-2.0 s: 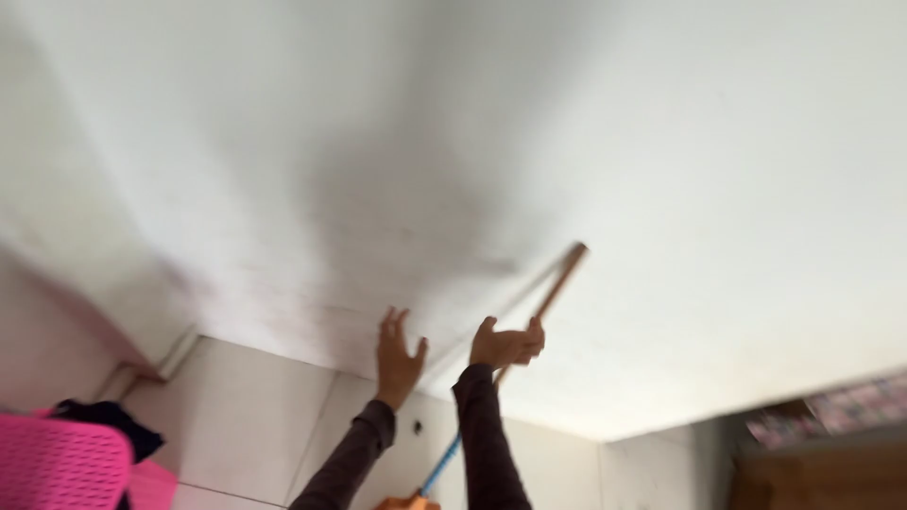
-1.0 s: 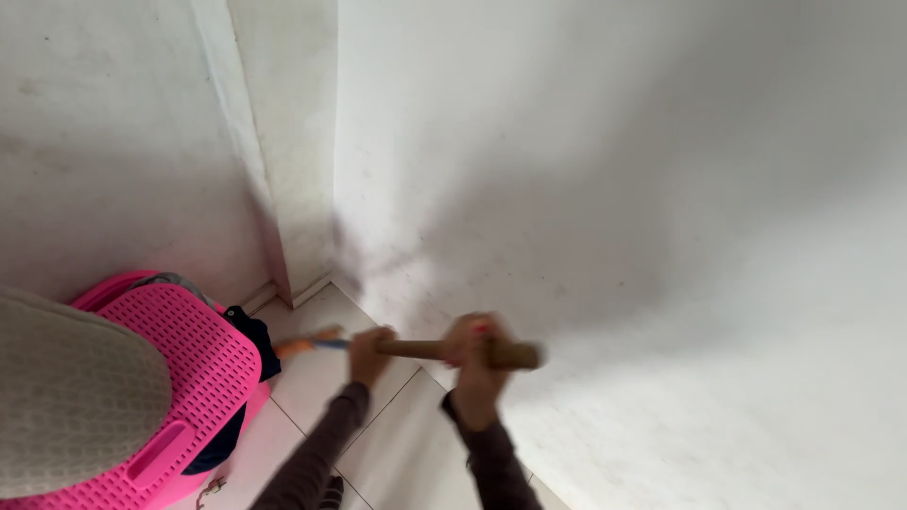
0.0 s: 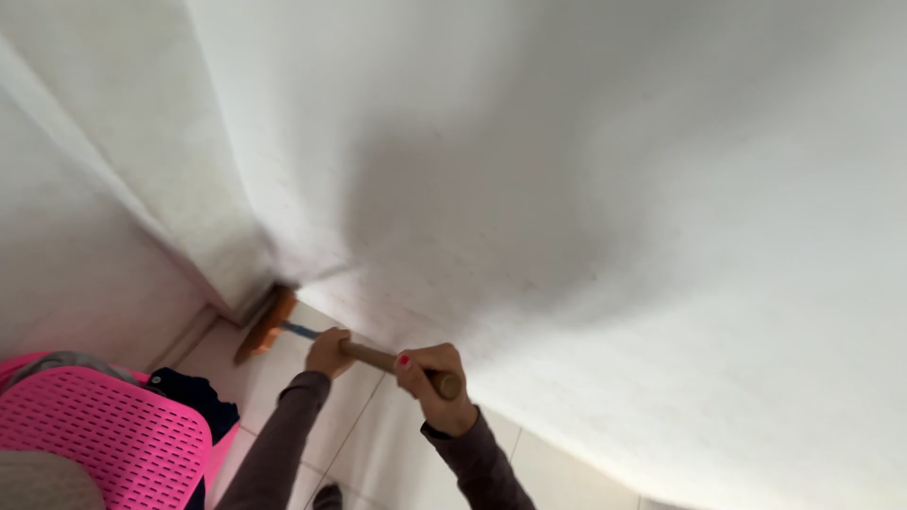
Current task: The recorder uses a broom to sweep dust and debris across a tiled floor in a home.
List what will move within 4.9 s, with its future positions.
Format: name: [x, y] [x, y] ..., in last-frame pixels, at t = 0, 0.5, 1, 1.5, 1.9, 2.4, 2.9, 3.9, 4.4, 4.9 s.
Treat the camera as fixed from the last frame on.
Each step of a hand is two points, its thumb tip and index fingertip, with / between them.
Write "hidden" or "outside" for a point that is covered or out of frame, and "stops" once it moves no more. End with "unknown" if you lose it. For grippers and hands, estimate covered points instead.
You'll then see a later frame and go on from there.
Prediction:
broom with wooden handle and orange head: [360, 353] [498, 416] [426, 410] outside outside outside [446, 480] outside outside outside
left hand: [361, 348]/[353, 346] [495, 416]/[491, 420] [409, 396]/[403, 391] [601, 506]/[595, 508] outside outside [419, 451]/[409, 457] outside outside outside
right hand: [410, 360]/[415, 388] [524, 397]/[538, 425] [517, 452]/[512, 463] outside outside outside outside outside outside outside

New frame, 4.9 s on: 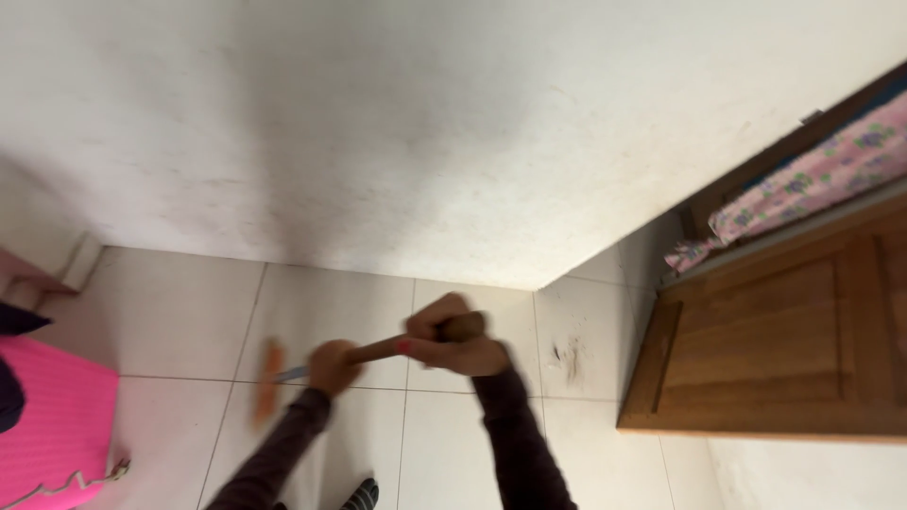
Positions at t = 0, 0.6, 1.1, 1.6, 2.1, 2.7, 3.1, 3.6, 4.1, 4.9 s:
broom with wooden handle and orange head: [366, 353] [415, 366] [466, 357] [377, 367] [491, 322] [340, 242] [467, 247] [498, 229] [460, 254] [668, 253]
left hand: [355, 358]/[351, 366] [408, 372]/[404, 378] [452, 359]/[445, 368] [366, 370]/[363, 372] [498, 331]/[492, 339] [335, 265]/[326, 272] [462, 277]/[454, 278] [485, 259]/[481, 263] [441, 274]/[434, 278] [648, 274]/[641, 277]
right hand: [404, 347]/[431, 357] [442, 363]/[462, 375] [445, 366]/[450, 373] [445, 357]/[443, 371] [488, 292]/[489, 299] [399, 209]/[395, 217] [490, 206]/[497, 221] [546, 180]/[559, 201] [524, 217]/[520, 225] [706, 235]/[700, 241]

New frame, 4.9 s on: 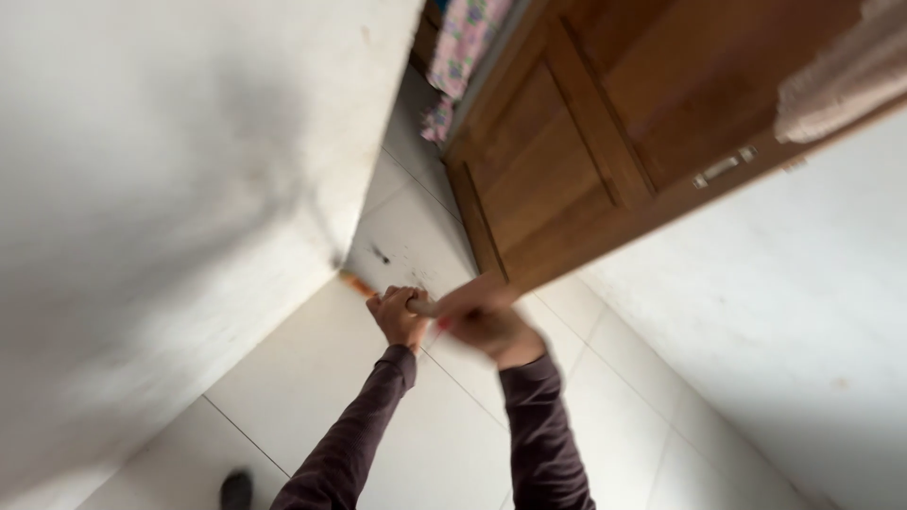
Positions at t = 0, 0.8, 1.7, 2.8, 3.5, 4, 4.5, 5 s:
broom with wooden handle and orange head: [419, 306] [428, 296] outside [432, 408] outside outside [528, 485] outside
left hand: [420, 297]/[417, 304] [425, 299]/[416, 307] outside [412, 394]/[408, 394] outside outside [481, 453]/[475, 452] outside
right hand: [438, 334]/[438, 341] [465, 278]/[456, 309] outside outside outside outside outside outside

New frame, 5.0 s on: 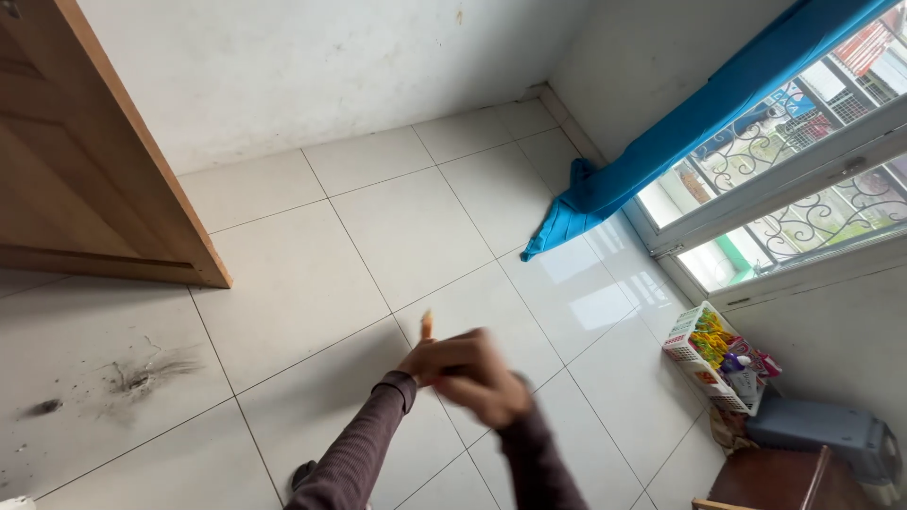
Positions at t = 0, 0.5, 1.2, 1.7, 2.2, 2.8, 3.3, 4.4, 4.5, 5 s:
broom with wooden handle and orange head: [432, 354] [305, 351] [502, 276] [451, 255] [347, 298] [414, 198] [277, 210] [242, 218] [248, 209] [240, 258]
left hand: [446, 364]/[442, 366] [300, 359]/[300, 367] [481, 299]/[472, 302] [438, 273]/[433, 282] [326, 315]/[327, 323] [429, 227]/[425, 233] [286, 245]/[284, 257] [252, 224]/[255, 240] [256, 219]/[260, 230] [245, 262]/[248, 274]
right hand: [456, 383]/[453, 379] [372, 332]/[381, 339] [599, 243]/[598, 248] [526, 216]/[525, 222] [447, 252]/[452, 261] [417, 156]/[418, 152] [308, 124]/[323, 140] [263, 157]/[270, 164] [286, 153]/[294, 155] [284, 216]/[293, 207]

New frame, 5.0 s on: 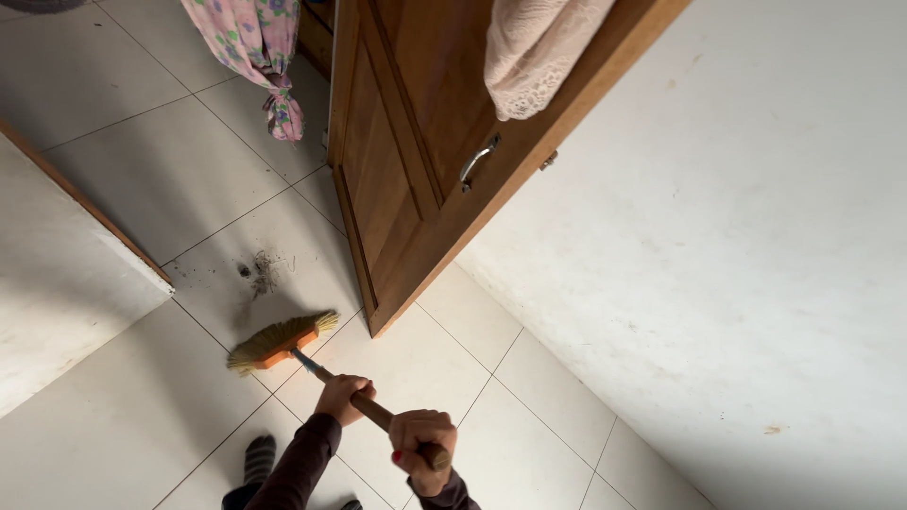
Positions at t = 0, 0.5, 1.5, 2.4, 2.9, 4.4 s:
broom with wooden handle and orange head: [363, 404] [317, 356] [231, 265] [227, 242] [262, 267] [437, 414]
left hand: [374, 390]/[364, 398] [331, 344]/[315, 355] [254, 269]/[246, 272] [267, 252]/[247, 259] [292, 272]/[270, 276] [423, 414]/[408, 419]
right hand: [405, 456]/[419, 456] [335, 395]/[355, 396] [234, 297]/[250, 298] [221, 255]/[223, 261] [269, 281]/[267, 291] [559, 460]/[520, 467]

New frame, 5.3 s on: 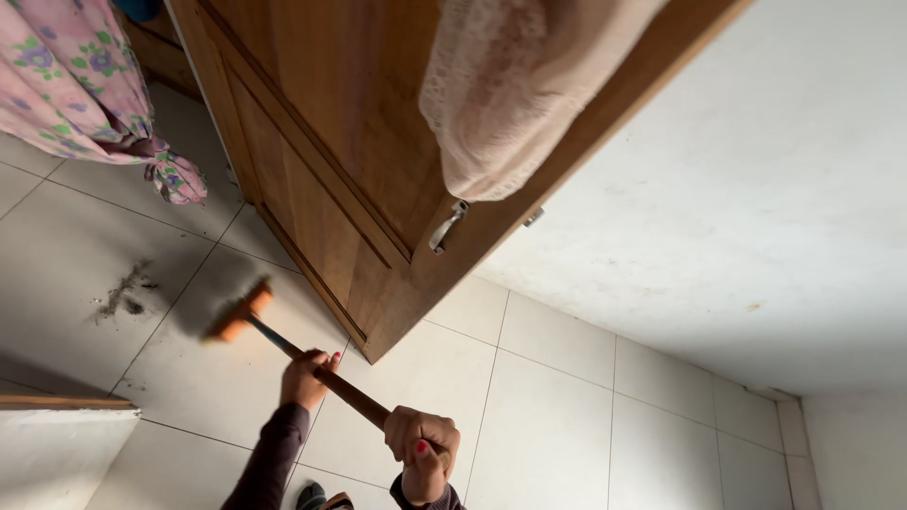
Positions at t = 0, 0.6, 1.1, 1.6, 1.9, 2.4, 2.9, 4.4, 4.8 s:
broom with wooden handle and orange head: [330, 380] [560, 456] [547, 378] [575, 390] [587, 369] [542, 351] [613, 379] [654, 422] [606, 447]
left hand: [337, 360]/[324, 373] [522, 438]/[510, 448] [520, 365]/[510, 363] [550, 395]/[538, 396] [555, 362]/[542, 371] [510, 351]/[502, 356] [569, 369]/[562, 371] [614, 411]/[604, 424] [568, 441]/[560, 452]
right hand: [418, 436]/[409, 455] [742, 460]/[737, 508] [622, 458]/[638, 473] [651, 406]/[661, 402] [707, 393]/[706, 410] [629, 363]/[635, 380] [733, 444]/[730, 452] [776, 401]/[747, 425] [761, 429]/[720, 450]

